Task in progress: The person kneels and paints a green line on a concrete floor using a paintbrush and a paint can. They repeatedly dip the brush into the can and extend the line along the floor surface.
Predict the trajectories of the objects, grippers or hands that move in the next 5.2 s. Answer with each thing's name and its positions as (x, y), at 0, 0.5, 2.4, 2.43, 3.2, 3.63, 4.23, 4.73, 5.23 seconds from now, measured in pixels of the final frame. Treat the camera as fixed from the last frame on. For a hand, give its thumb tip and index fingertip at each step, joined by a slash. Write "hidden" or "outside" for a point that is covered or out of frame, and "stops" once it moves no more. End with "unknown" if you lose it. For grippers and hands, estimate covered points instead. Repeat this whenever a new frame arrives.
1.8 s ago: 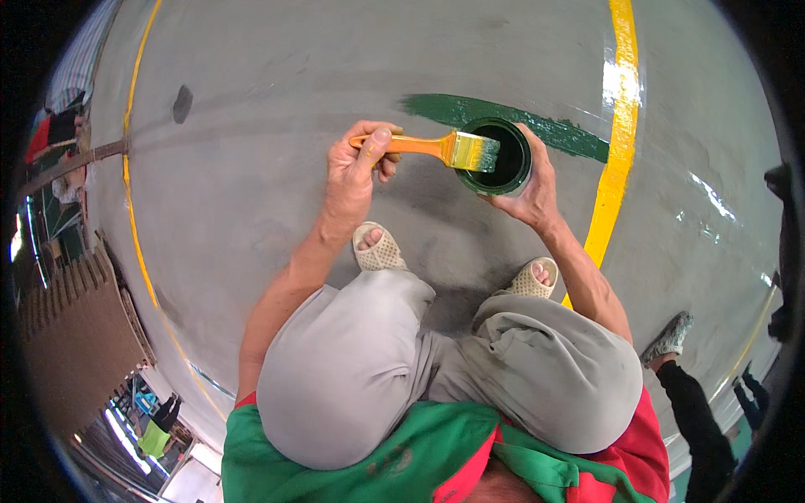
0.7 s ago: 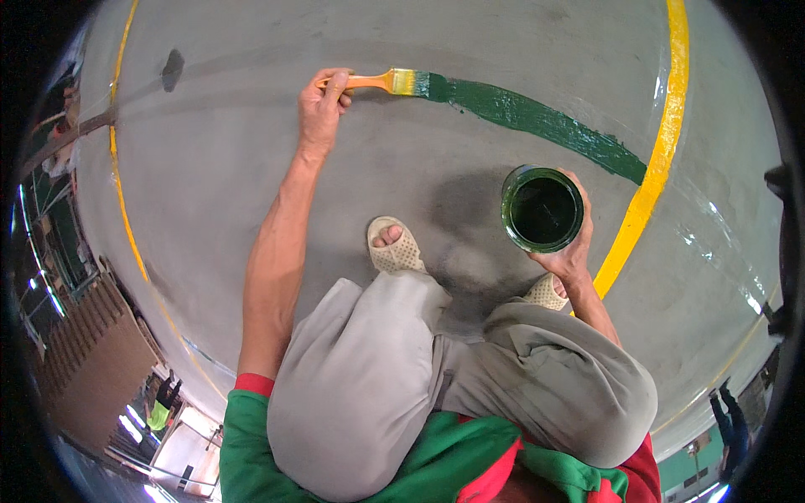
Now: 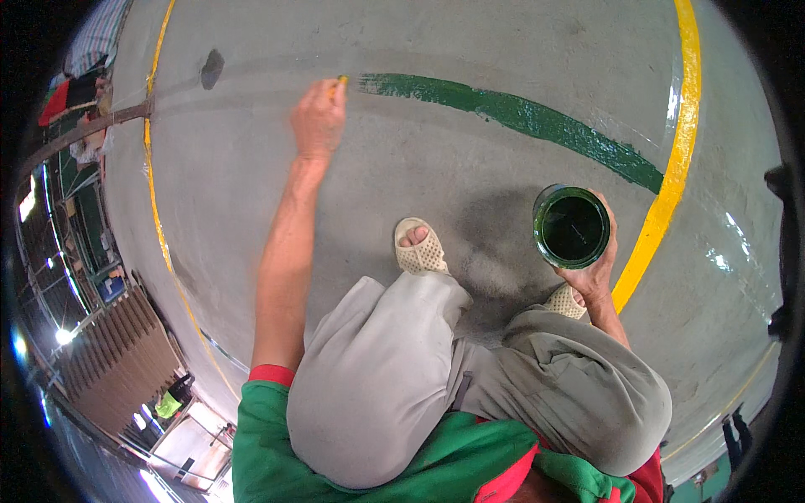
orange-handled paintbrush: (340, 83) (498, 106) (536, 114) (553, 119) (332, 85) (520, 116) (361, 79) (514, 116) (387, 82)
blue can of green paint: (571, 226) (576, 235) (581, 253) (583, 253) (579, 247) (579, 245) (576, 242) (575, 250) (568, 249)
left hand: (341, 85)/(336, 86) (502, 111)/(495, 106) (537, 133)/(528, 126) (550, 134)/(540, 127) (330, 83)/(325, 78) (514, 116)/(507, 105) (365, 83)/(358, 80) (506, 105)/(501, 105) (388, 87)/(380, 83)
right hand: (548, 256)/(595, 197) (551, 263)/(600, 206) (555, 272)/(606, 228) (555, 272)/(607, 229) (552, 274)/(604, 220) (552, 267)/(603, 218) (551, 266)/(601, 217) (551, 273)/(601, 224) (550, 274)/(599, 225)

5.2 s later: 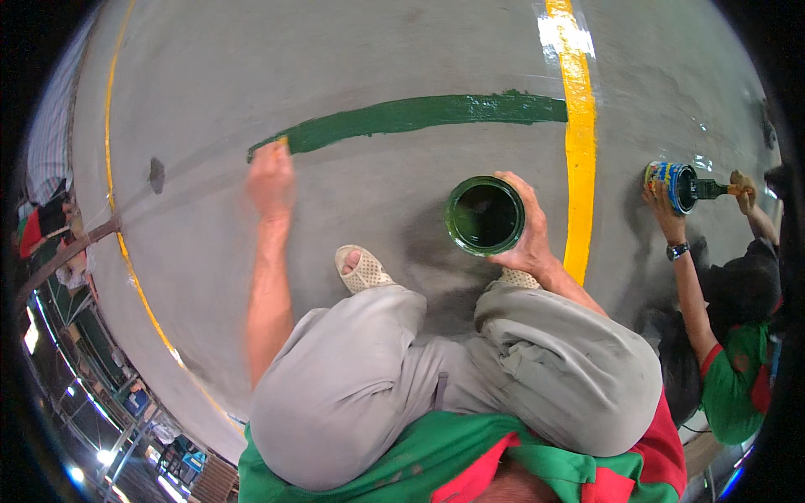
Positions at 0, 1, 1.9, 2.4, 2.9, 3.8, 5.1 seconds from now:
orange-handled paintbrush: (280, 142) (193, 196) (318, 128) (183, 135) (176, 146) (218, 169) (240, 161)
blue can of green paint: (485, 215) (450, 198) (378, 131) (295, 107) (267, 121) (301, 103) (336, 35)
left hand: (282, 146)/(276, 145) (162, 217)/(173, 215) (313, 115)/(314, 105) (157, 127)/(179, 121) (149, 148)/(165, 143) (199, 174)/(207, 171) (228, 161)/(237, 161)
right hand: (481, 246)/(503, 178) (459, 229)/(465, 156) (383, 168)/(378, 78) (314, 152)/(293, 69) (275, 158)/(266, 90) (295, 141)/(310, 85) (330, 79)/(355, 26)

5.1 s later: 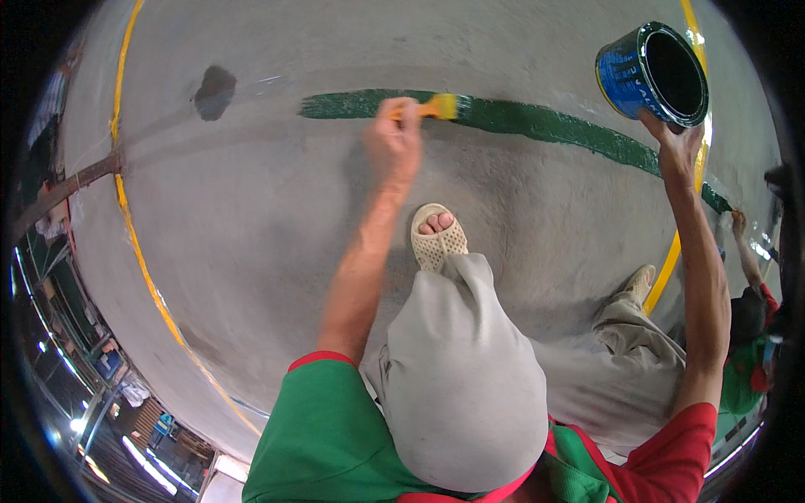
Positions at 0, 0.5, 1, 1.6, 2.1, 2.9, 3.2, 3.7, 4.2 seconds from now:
orange-handled paintbrush: (429, 108) (341, 104) (452, 110) (419, 106) (487, 114) (554, 126) (547, 121) (538, 119) (567, 123)
blue can of green paint: (654, 75) (648, 77) (643, 73) (654, 75) (657, 81) (717, 131) (707, 155) (635, 213) (619, 232)
left hand: (416, 102)/(412, 105) (349, 114)/(343, 110) (448, 104)/(443, 104) (433, 124)/(425, 117) (482, 109)/(477, 109) (553, 127)/(545, 122) (535, 109)/(530, 112) (522, 110)/(516, 111) (557, 113)/(548, 114)
right hand: (639, 109)/(661, 77) (629, 110)/(655, 79) (624, 108)/(652, 76) (632, 111)/(662, 75) (637, 114)/(666, 80) (699, 169)/(720, 130) (678, 182)/(709, 148) (613, 232)/(654, 198) (600, 250)/(640, 216)

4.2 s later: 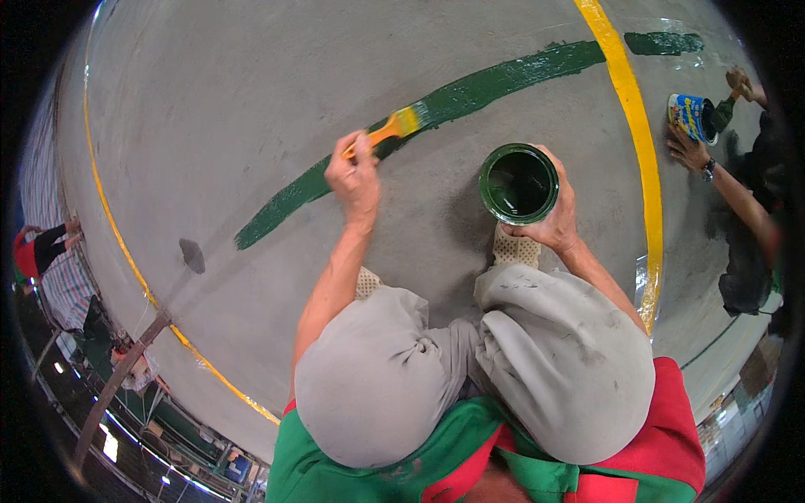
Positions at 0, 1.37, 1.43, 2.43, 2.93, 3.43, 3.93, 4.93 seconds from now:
orange-handled paintbrush: (386, 131) (277, 222) (273, 226) (245, 245) (357, 160) (255, 234) (364, 213) (238, 247)
blue can of green paint: (519, 185) (492, 178) (491, 178) (453, 181) (454, 190) (442, 179) (394, 179) (312, 183)
left hand: (362, 137)/(366, 138) (268, 228)/(273, 224) (257, 237)/(262, 232) (246, 248)/(243, 247) (345, 168)/(344, 161) (239, 247)/(244, 239) (367, 223)/(357, 208) (214, 271)/(223, 258)
right hand: (510, 216)/(534, 150) (480, 211)/(501, 144) (479, 210)/(501, 143) (450, 219)/(458, 143) (455, 223)/(460, 154) (452, 213)/(447, 140) (416, 204)/(378, 142) (339, 214)/(299, 156)

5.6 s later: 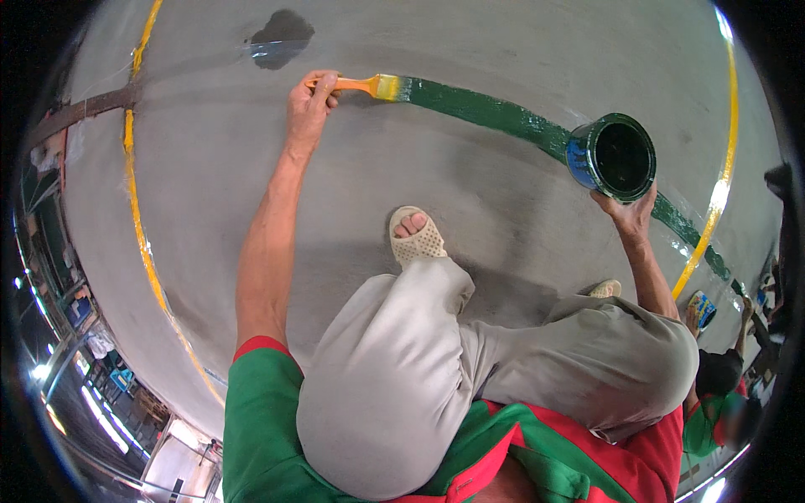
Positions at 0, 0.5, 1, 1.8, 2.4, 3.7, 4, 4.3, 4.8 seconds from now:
orange-handled paintbrush: (366, 86) (315, 75) (466, 108) (514, 113) (311, 80) (490, 119) (497, 68) (584, 140) (473, 71)
blue can of green paint: (613, 157) (610, 164) (611, 168) (610, 172) (605, 174) (577, 177) (590, 176) (594, 148) (494, 97)
left hand: (331, 74)/(339, 77) (318, 80)/(312, 78) (462, 102)/(456, 101) (520, 133)/(513, 125) (317, 83)/(309, 79) (468, 123)/(466, 114) (436, 46)/(450, 44) (568, 124)/(570, 113) (489, 80)/(471, 69)
right hand: (591, 189)/(625, 145) (589, 197)/(620, 156) (590, 198)/(623, 157) (588, 204)/(625, 162) (584, 206)/(619, 163) (558, 213)/(606, 151) (567, 215)/(620, 156) (572, 187)/(624, 121) (490, 135)/(487, 47)

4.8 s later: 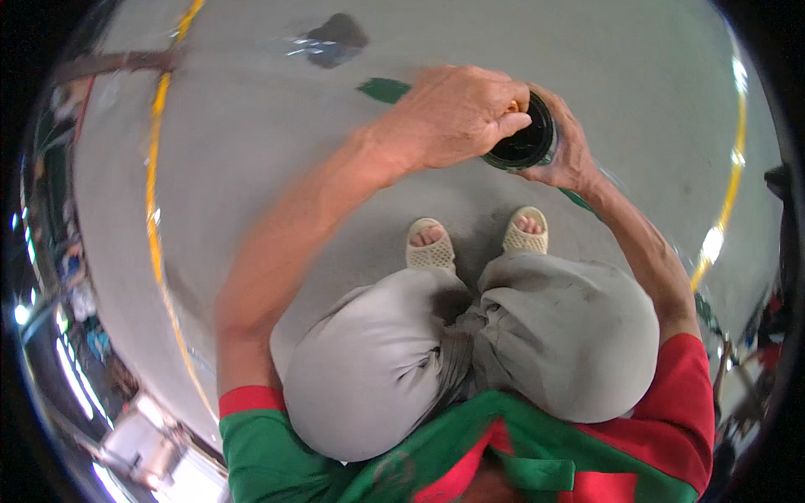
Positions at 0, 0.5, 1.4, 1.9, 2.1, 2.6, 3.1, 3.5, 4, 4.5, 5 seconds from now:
orange-handled paintbrush: (514, 108) (391, 85) (332, 68) (343, 79) (326, 74) (321, 70) (381, 88) (285, 69) (409, 97) (314, 73) (413, 25)
blue can of green paint: (522, 132) (446, 100) (468, 87) (512, 105) (517, 107) (521, 110) (530, 116) (526, 115) (530, 117) (523, 114) (555, 122)
left hand: (527, 118)/(513, 106) (331, 63)/(347, 72) (278, 66)/(295, 65) (318, 66)/(327, 70) (301, 64)/(310, 67) (328, 79)/(325, 76) (381, 85)/(381, 86) (290, 72)/(288, 72) (410, 100)/(409, 96) (319, 86)/(315, 81) (463, 63)/(442, 57)
right hand: (513, 164)/(523, 88) (455, 140)/(456, 66) (463, 124)/(480, 60) (489, 141)/(523, 93) (495, 141)/(531, 96) (497, 144)/(533, 102) (507, 148)/(542, 111) (504, 150)/(535, 112) (507, 148)/(539, 116) (500, 143)/(537, 104) (567, 147)/(590, 134)

